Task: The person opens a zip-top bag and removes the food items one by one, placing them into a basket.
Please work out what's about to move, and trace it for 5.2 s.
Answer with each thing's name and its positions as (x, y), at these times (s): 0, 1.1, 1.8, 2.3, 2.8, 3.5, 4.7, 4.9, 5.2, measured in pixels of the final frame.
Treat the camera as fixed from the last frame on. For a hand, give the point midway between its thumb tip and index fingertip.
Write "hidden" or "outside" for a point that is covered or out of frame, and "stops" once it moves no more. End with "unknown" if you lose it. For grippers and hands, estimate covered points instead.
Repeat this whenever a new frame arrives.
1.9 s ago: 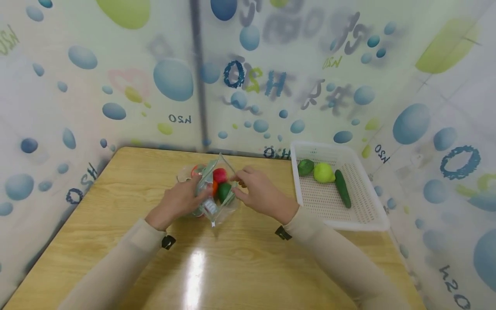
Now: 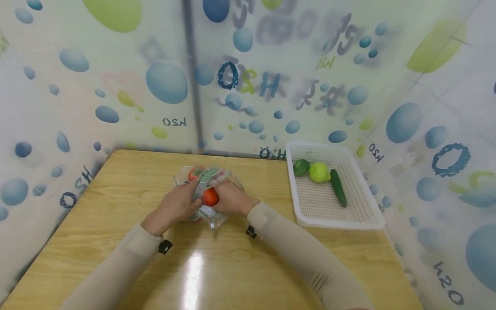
orange-red tomato: (210, 197) (224, 194) (270, 174) (299, 165) (302, 172) (299, 180) stops
right hand: (201, 194) (214, 197) (260, 176) (291, 168) (298, 177) (295, 185) (295, 166) (285, 163) (263, 168)

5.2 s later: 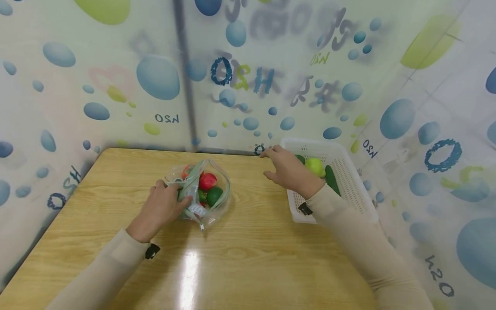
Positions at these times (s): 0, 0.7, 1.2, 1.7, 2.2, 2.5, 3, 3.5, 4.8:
dark green lime: (215, 196) (215, 196) (212, 197) (214, 198) (214, 199) (215, 198) (215, 197) (216, 196) (240, 189)
right hand: (258, 165) (208, 189) (208, 195) (208, 197) (208, 201) (208, 199) (209, 198) (209, 198) (231, 192)

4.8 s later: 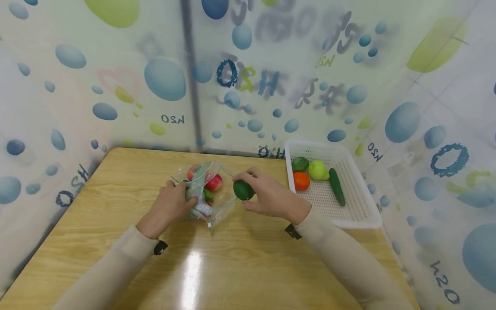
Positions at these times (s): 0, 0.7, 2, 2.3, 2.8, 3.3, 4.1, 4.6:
dark green lime: (243, 189) (284, 178) (324, 180) (323, 182) stops
right hand: (234, 192) (276, 180) (319, 185) (320, 186) (316, 184) (301, 172) (234, 185) (206, 197)

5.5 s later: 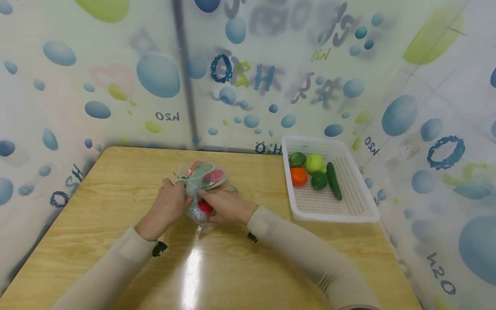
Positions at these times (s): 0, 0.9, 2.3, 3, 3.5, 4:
small deep red fruit: (205, 207) (209, 203) (233, 191) (272, 172) (315, 178) (322, 189)
left hand: (181, 194) (185, 193) (195, 192) (188, 194) (182, 197) (179, 196)
right hand: (199, 210) (201, 204) (223, 194) (264, 175) (306, 181) (317, 194)

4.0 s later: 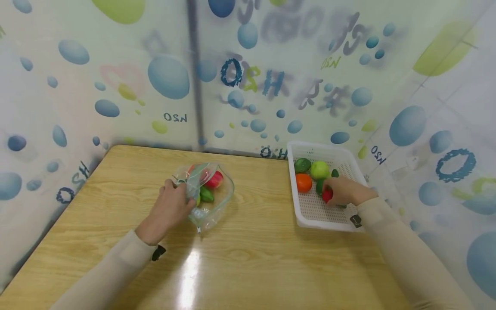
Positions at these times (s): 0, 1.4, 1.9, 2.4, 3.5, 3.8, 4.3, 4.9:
small deep red fruit: (328, 195) hidden (327, 207) stops
yellow-green pear: (197, 200) (197, 200) (197, 200) (197, 200) (202, 202) (203, 204) stops
right hand: (322, 200) (281, 183) (222, 200) (202, 193) (195, 200) (197, 203) stops

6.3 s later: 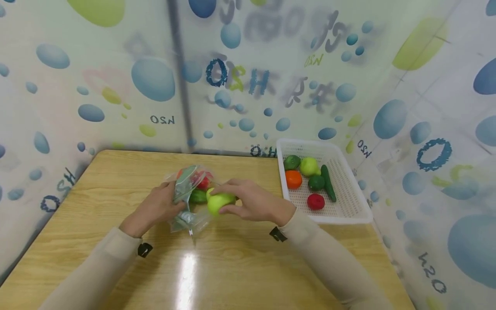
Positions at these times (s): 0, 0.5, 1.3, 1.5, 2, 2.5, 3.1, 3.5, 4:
yellow-green pear: (220, 203) (234, 195) (279, 174) (293, 171) (307, 177) (307, 186) stops
left hand: (176, 192) (177, 192) (172, 192) (172, 192) (172, 193) (172, 191) (171, 191) (176, 184) (181, 182)
right hand: (211, 205) (226, 199) (272, 176) (285, 172) (300, 175) (301, 184) (296, 179) (281, 172) (225, 187)

